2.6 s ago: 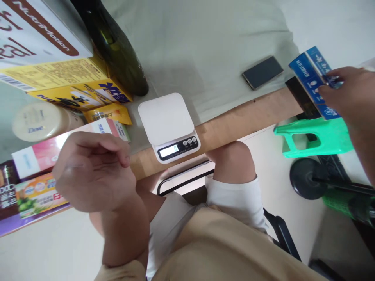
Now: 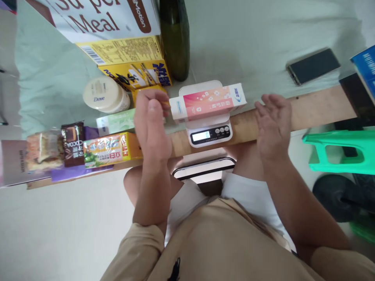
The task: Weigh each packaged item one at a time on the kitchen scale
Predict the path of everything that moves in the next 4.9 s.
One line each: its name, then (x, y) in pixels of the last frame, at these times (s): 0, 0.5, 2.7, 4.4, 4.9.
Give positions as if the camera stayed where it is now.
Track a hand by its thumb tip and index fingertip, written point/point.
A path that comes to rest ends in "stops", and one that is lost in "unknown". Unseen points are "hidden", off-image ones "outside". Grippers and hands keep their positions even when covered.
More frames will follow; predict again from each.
right hand: (260, 119)/(267, 99) (271, 133)/(280, 114) unknown

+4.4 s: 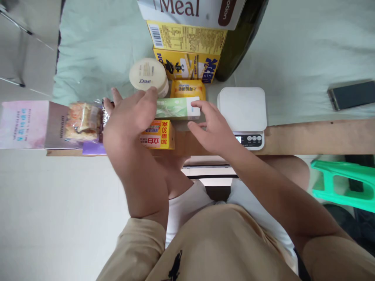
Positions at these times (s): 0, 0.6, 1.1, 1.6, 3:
green toothpaste box: (169, 108) (173, 107) (189, 107) (263, 94) (281, 104)
left hand: (152, 94)/(157, 103) (151, 98)/(152, 109) (175, 104)/(166, 112) (247, 119)/(243, 119) (251, 106)/(229, 128)
right hand: (190, 124)/(187, 106) (190, 125)/(190, 109) (209, 127)/(209, 117) (287, 127)/(289, 113) (298, 153)/(300, 145)

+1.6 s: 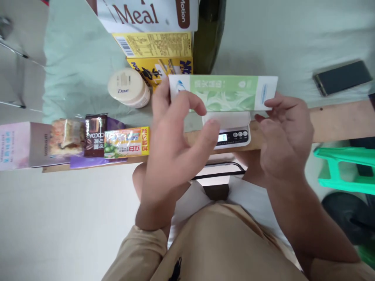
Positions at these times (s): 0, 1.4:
green toothpaste box: (223, 94) (241, 103)
left hand: (213, 120)/(209, 121) (206, 108)/(197, 131)
right hand: (259, 123)/(259, 108) (283, 146)/(286, 137)

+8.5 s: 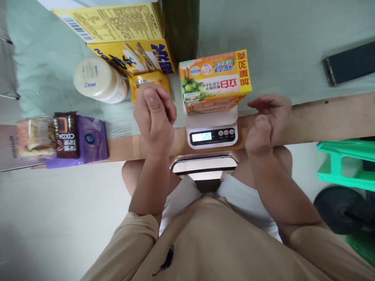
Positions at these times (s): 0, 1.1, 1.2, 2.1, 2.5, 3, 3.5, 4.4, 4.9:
orange and yellow soap pack: (215, 79) (215, 80) (215, 80) (290, 106) outside outside outside hidden hidden
brown cocoa snack packet: (66, 135) (66, 135) (66, 135) (66, 135) (66, 135) (66, 135) (66, 135) (66, 135) (75, 137)
left hand: (144, 80)/(167, 100) (175, 100)/(178, 79) (174, 99)/(179, 80) (216, 149)/(242, 80) (209, 146)/(240, 99) (217, 146)/(252, 130) (220, 148)/(253, 136) outside unknown
right hand: (256, 118)/(256, 101) (235, 109)/(257, 59) (232, 112)/(256, 61) (271, 141)/(325, 99) (364, 134)/outside (373, 136)/outside (349, 127)/(364, 112) (138, 170)/(131, 158) (70, 158)/(72, 139)

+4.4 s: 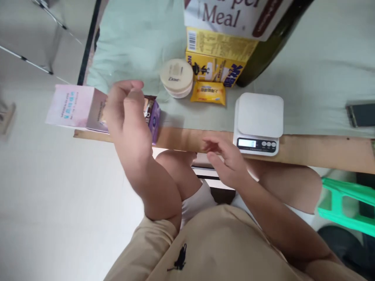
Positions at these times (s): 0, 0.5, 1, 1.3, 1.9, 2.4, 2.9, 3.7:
brown cocoa snack packet: (149, 111) (149, 113) (176, 113) (248, 115) (269, 111) (274, 110) (274, 110) (263, 107)
right hand: (206, 152)/(200, 141) (148, 129)/(148, 115) (178, 125)/(175, 112) (248, 127)/(257, 111) (278, 121)/(277, 115) (312, 150)/(298, 147) (310, 150)/(296, 147) (245, 114)/(257, 102)

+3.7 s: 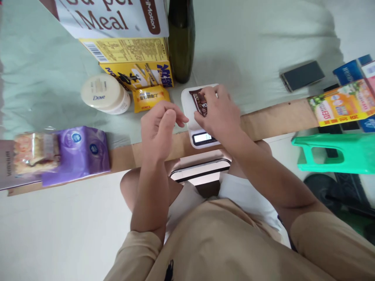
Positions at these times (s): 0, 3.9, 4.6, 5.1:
clear-wrapped pastry: (36, 152) (166, 110) (209, 102) (210, 103)
right hand: (192, 113)/(198, 98) (173, 152)/(177, 114) (214, 126)/(214, 104) (235, 122)/(235, 105)

